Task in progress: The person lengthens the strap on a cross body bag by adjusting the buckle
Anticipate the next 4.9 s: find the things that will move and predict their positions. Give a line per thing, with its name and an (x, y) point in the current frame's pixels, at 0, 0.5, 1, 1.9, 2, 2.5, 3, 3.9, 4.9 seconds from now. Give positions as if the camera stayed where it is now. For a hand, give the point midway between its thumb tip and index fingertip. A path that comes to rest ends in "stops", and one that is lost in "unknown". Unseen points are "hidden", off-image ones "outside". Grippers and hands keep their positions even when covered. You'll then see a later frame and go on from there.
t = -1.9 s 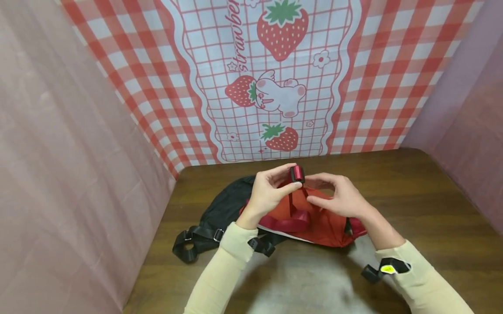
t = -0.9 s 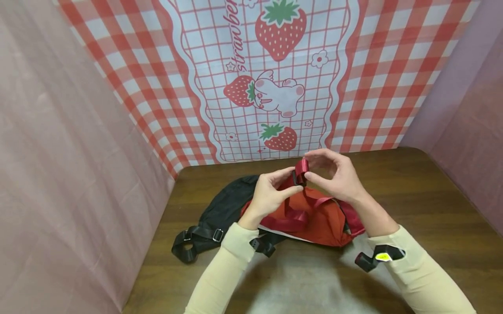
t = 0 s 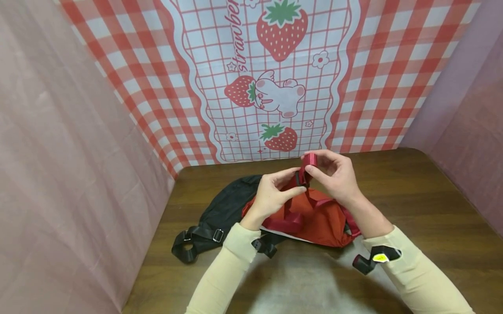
left hand: (307, 177) (302, 169) (302, 169) (302, 171) (302, 173) (305, 178) (305, 177) (304, 172) (304, 173)
right hand: (310, 161) (302, 177) (302, 182) (306, 190) (307, 186) (304, 178) (307, 171) (306, 188) (303, 187)

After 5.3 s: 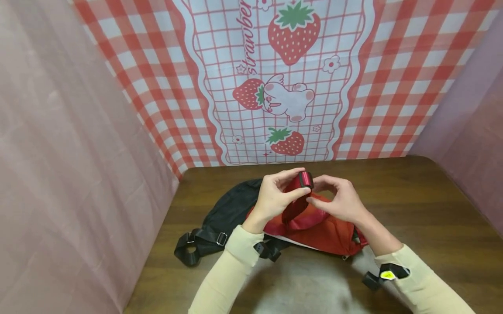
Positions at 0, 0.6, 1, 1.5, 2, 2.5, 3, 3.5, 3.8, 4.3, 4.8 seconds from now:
right hand: (312, 189) (311, 182) (318, 171) (318, 165) (310, 182) (305, 195) (305, 201) (302, 195) (309, 192) (313, 183) (318, 178)

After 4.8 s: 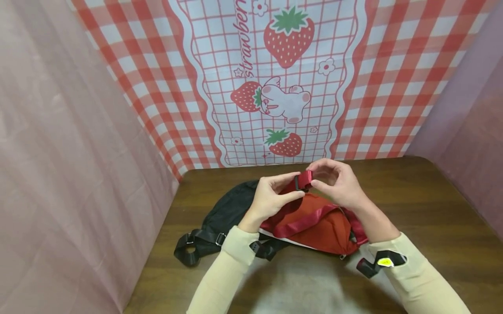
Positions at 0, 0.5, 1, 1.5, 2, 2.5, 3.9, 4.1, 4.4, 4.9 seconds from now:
left hand: (306, 182) (304, 181) (301, 176) (297, 170) (297, 170) (298, 171) (304, 179) (305, 179) (303, 177) (302, 175)
right hand: (313, 177) (310, 171) (306, 174) (300, 191) (297, 191) (297, 192) (305, 175) (306, 173) (307, 171) (300, 188)

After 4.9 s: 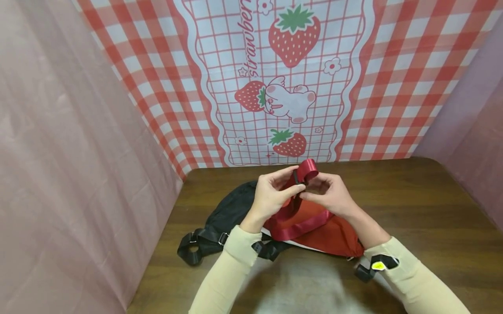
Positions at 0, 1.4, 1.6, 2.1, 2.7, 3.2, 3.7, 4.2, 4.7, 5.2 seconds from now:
right hand: (304, 189) (307, 183) (310, 185) (309, 177) (307, 178) (302, 193) (304, 199) (307, 182) (313, 176) (310, 169)

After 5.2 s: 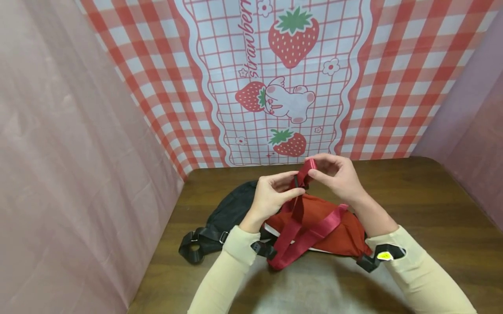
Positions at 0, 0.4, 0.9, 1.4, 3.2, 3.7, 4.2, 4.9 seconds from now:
red crossbody bag: (317, 227) (317, 227) (317, 227) (318, 227) (346, 197) (348, 196) (362, 198) (355, 195)
black crossbody bag: (242, 210) (242, 210) (242, 210) (242, 210) (242, 210) (242, 210) (242, 210) (260, 211)
left hand: (305, 181) (302, 176) (301, 176) (305, 179) (298, 203) (273, 183) (283, 188) (247, 250)
right hand: (309, 168) (300, 186) (301, 192) (312, 188) unknown

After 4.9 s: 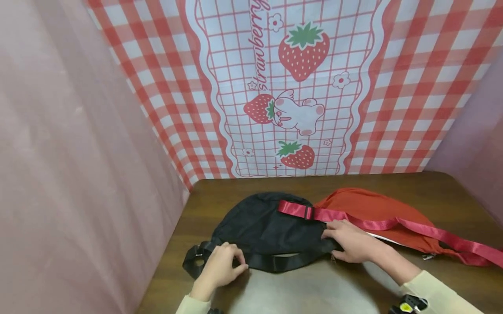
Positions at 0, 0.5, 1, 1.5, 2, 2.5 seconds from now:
left hand: (253, 265) (252, 256) (208, 227) (192, 248) (187, 233) (199, 259)
right hand: (329, 244) (333, 237) (370, 238) (388, 235) (399, 245) (406, 247)

